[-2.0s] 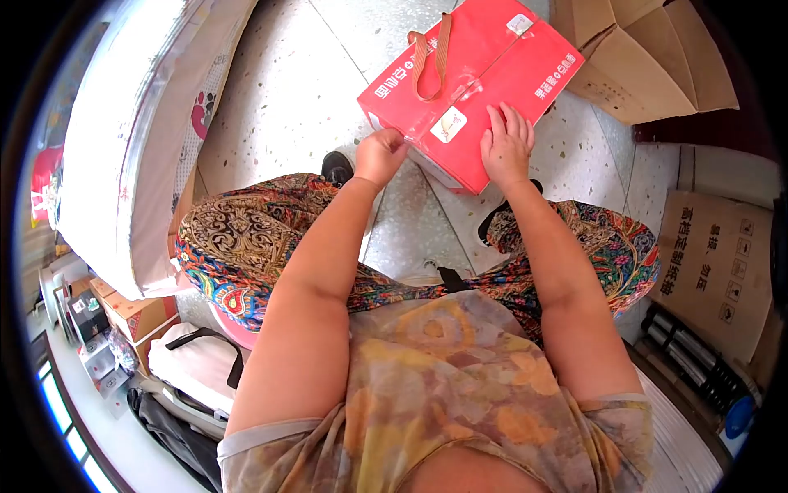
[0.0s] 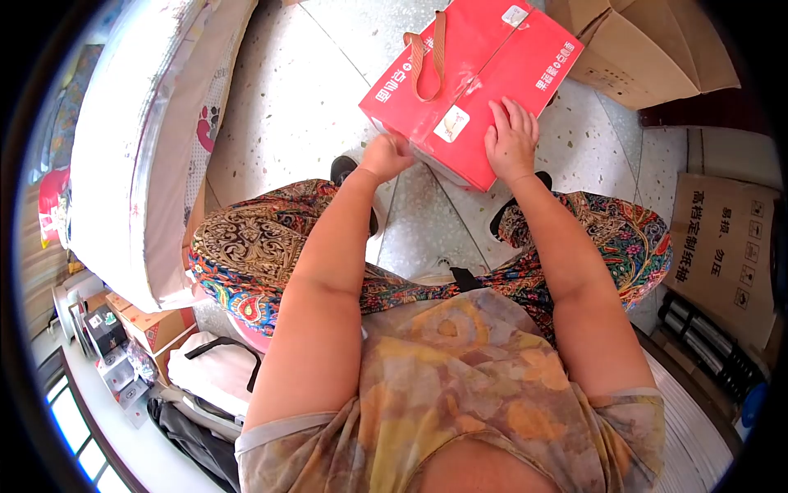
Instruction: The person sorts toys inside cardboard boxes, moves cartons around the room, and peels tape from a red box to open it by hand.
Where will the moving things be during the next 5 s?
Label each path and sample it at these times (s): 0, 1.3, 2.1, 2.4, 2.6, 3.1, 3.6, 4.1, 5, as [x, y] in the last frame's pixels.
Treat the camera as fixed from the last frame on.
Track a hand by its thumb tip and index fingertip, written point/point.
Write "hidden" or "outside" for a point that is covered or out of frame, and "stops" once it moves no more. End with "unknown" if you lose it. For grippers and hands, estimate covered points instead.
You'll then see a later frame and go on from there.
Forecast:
strip of clear packing tape: [451, 101] [451, 100] [448, 117] [452, 111] [456, 105] [437, 122] [437, 121] [453, 120] [456, 103]
left hand: [410, 160]/[403, 159] [415, 162]/[414, 169] [405, 159]/[393, 170] [413, 124]/[402, 136] [433, 123]/[427, 142] [423, 147]/[401, 118] [428, 156]/[398, 119] [423, 155]/[394, 120] [427, 157]/[406, 120]
right hand: [492, 129]/[495, 105] [493, 129]/[497, 105] [495, 128]/[499, 104] [462, 148]/[464, 114] [429, 148]/[433, 125] [435, 126]/[446, 127] [432, 126]/[439, 130] [445, 139]/[453, 146] [467, 92]/[467, 100]

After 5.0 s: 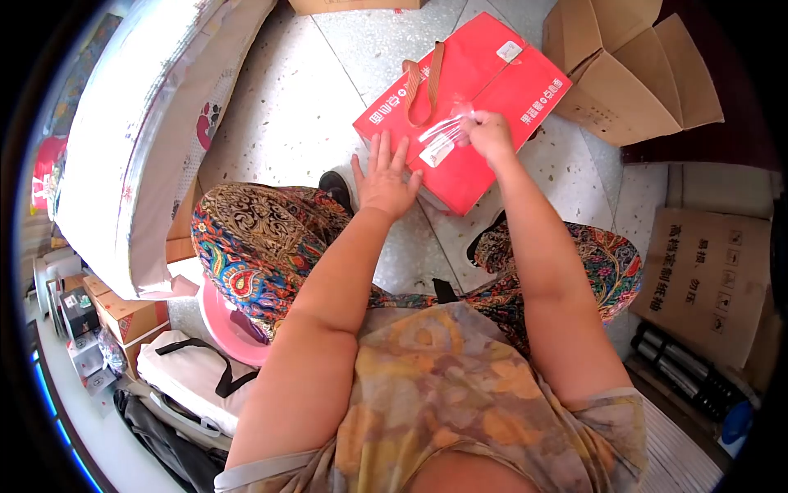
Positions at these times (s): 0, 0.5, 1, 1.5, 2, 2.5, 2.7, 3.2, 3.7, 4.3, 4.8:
red cardboard box with ribbon handles: [463, 111] [466, 107] [470, 104] [478, 102] [487, 116] [501, 129] [501, 129] [497, 126] [492, 125] [479, 122] [473, 121]
strip of clear packing tape: [449, 128] [502, 82] [581, 27] [659, 34] [680, 144] [651, 223] [639, 225] [622, 189] [591, 193] [587, 176] [587, 176]
right hand: [461, 118]/[460, 126] [537, 59]/[535, 65] [641, 10]/[639, 13] unknown

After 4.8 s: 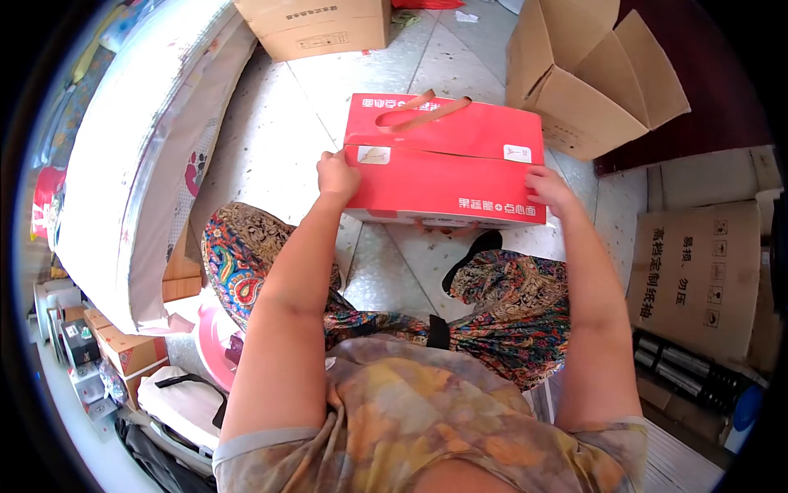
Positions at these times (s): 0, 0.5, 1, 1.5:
left hand: [349, 169]/[347, 151] [351, 170]/[344, 154] [351, 170]/[344, 153] [312, 139]/[330, 147]
right hand: [526, 179]/[523, 175] [465, 174]/[466, 160] [465, 145]/[471, 148] [483, 166]/[493, 173]

